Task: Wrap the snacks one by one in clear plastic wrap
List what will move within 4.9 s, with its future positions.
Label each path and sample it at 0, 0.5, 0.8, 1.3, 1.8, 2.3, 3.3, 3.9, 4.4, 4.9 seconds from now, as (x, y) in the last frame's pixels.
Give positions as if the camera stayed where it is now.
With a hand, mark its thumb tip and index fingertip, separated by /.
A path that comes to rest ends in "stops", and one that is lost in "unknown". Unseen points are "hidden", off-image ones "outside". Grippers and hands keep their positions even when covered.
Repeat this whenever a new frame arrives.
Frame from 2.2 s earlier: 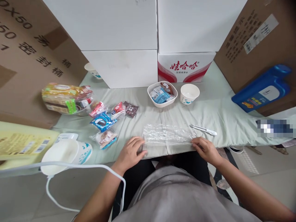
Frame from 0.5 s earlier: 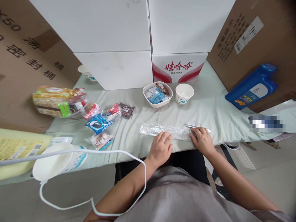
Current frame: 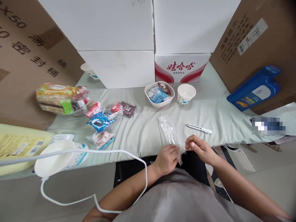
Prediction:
clear plastic wrap sheet: (170, 134) (171, 133) (171, 133) (171, 130) (170, 132) (172, 138) (174, 126) (184, 94) hidden hidden
left hand: (178, 157)/(182, 156) (169, 130)/(167, 119) (169, 127)/(166, 118) (168, 126)/(167, 119) (165, 119)/(166, 114) (173, 136)/(176, 131) (170, 130)/(170, 124) (166, 128)/(169, 124) (166, 127)/(169, 125) (135, 113)/(129, 106)
right hand: (189, 145)/(186, 146) (181, 140)/(176, 132) (179, 142)/(176, 133) (173, 151)/(169, 140) (171, 152)/(167, 146) (174, 148)/(171, 147) (179, 118)/(178, 117) (186, 93)/(184, 92) (184, 95)/(183, 94) (197, 132)/(196, 126)

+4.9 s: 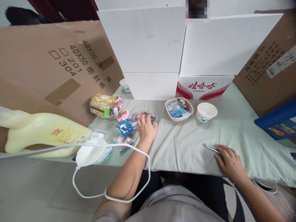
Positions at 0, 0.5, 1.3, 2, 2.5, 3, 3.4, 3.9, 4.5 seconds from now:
red and white snack packet: (138, 118) (161, 122) (183, 144) (180, 141) (187, 132) (183, 140) (186, 145) (181, 145) (183, 103)
clear plastic wrap sheet: (139, 118) (163, 123) (183, 144) (189, 144) (190, 134) (182, 138) (191, 151) (189, 152) (192, 145)
left hand: (155, 124)/(151, 117) (156, 122)/(154, 116) (176, 140)/(179, 138) (174, 139)/(176, 138) (162, 138)/(163, 135) (180, 143)/(183, 139) (174, 152)/(178, 155) (177, 151)/(180, 146) (173, 150)/(174, 147)
right hand: (216, 155)/(215, 147) (216, 154)/(215, 148) (214, 150)/(213, 147) (207, 145)/(203, 142) (210, 141)/(209, 134) (187, 141)/(185, 140) (203, 134)/(201, 132) (180, 156)/(178, 141) (182, 106)/(183, 100)

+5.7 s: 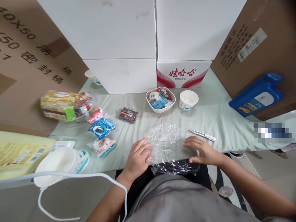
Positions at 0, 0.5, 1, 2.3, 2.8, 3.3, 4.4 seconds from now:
left hand: (149, 152)/(150, 157) (149, 156)/(148, 160) (146, 150)/(141, 155) (147, 134)/(146, 135) (167, 151)/(167, 137) (146, 159)/(148, 155) (165, 156)/(165, 142)
right hand: (190, 164)/(183, 146) (195, 155)/(185, 150) (190, 143)/(189, 145) (191, 137)/(190, 139) (175, 155)/(174, 139) (194, 158)/(190, 157) (185, 157)/(186, 139)

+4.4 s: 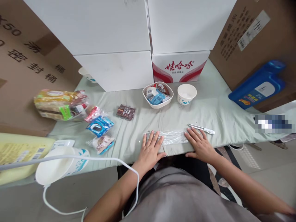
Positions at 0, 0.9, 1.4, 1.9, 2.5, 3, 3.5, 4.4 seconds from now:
clear plastic wrap sheet: (172, 138) (172, 132) (164, 130) (171, 130) (174, 133) (174, 128) (174, 129) (169, 128)
left hand: (164, 150)/(164, 137) (177, 160)/(179, 143) (176, 153)/(172, 135) (170, 153)/(169, 140) (170, 143)/(168, 140) (165, 142)/(172, 138) (163, 139)/(172, 135) (164, 137)/(168, 132)
right hand: (185, 151)/(184, 134) (170, 124)/(168, 121) (158, 123)/(157, 122) (165, 116)/(168, 118) (175, 113)/(177, 114) (171, 149)/(169, 137) (181, 137)/(176, 135) (174, 129)/(170, 130)

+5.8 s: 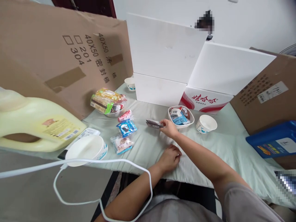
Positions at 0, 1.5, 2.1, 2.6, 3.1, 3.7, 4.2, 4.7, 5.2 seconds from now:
dark brown snack packet: (154, 124) (181, 143) (176, 143) (178, 143) (175, 149) (181, 135) (184, 118) (184, 115) (185, 120)
clear plastic wrap sheet: (154, 124) (182, 143) (180, 144) (176, 144) (173, 151) (175, 152) (177, 148) (178, 150) (175, 152)
left hand: (178, 156)/(182, 156) (179, 153)/(183, 148) (162, 143)/(161, 140) (166, 147)/(165, 140) (177, 164)/(177, 165) (175, 165)/(176, 163) (175, 165)/(176, 161) (175, 165)/(176, 161) (164, 177)/(168, 166)
right hand: (162, 128)/(160, 124) (203, 152)/(202, 148) (206, 149)/(205, 146) (185, 149)/(182, 150) (182, 161)/(177, 154) (188, 139)/(183, 131) (190, 121)/(183, 117) (185, 126)/(178, 116) (191, 187)/(185, 168)

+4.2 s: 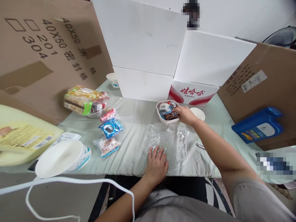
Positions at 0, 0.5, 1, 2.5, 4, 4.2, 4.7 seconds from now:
clear plastic wrap sheet: (167, 144) (168, 145) (165, 148) (165, 149) (170, 155) (171, 157) (172, 159)
left hand: (166, 161)/(167, 157) (166, 161)/(166, 157) (155, 174)/(159, 163) (149, 141)/(148, 138) (153, 141)/(153, 139) (155, 152)/(154, 150) (152, 154)/(153, 149)
right hand: (179, 115)/(171, 112) (174, 120)/(167, 111) (182, 179)/(176, 162) (182, 138)/(183, 137) (193, 144)/(191, 141) (195, 145)/(192, 143) (197, 150)/(194, 147)

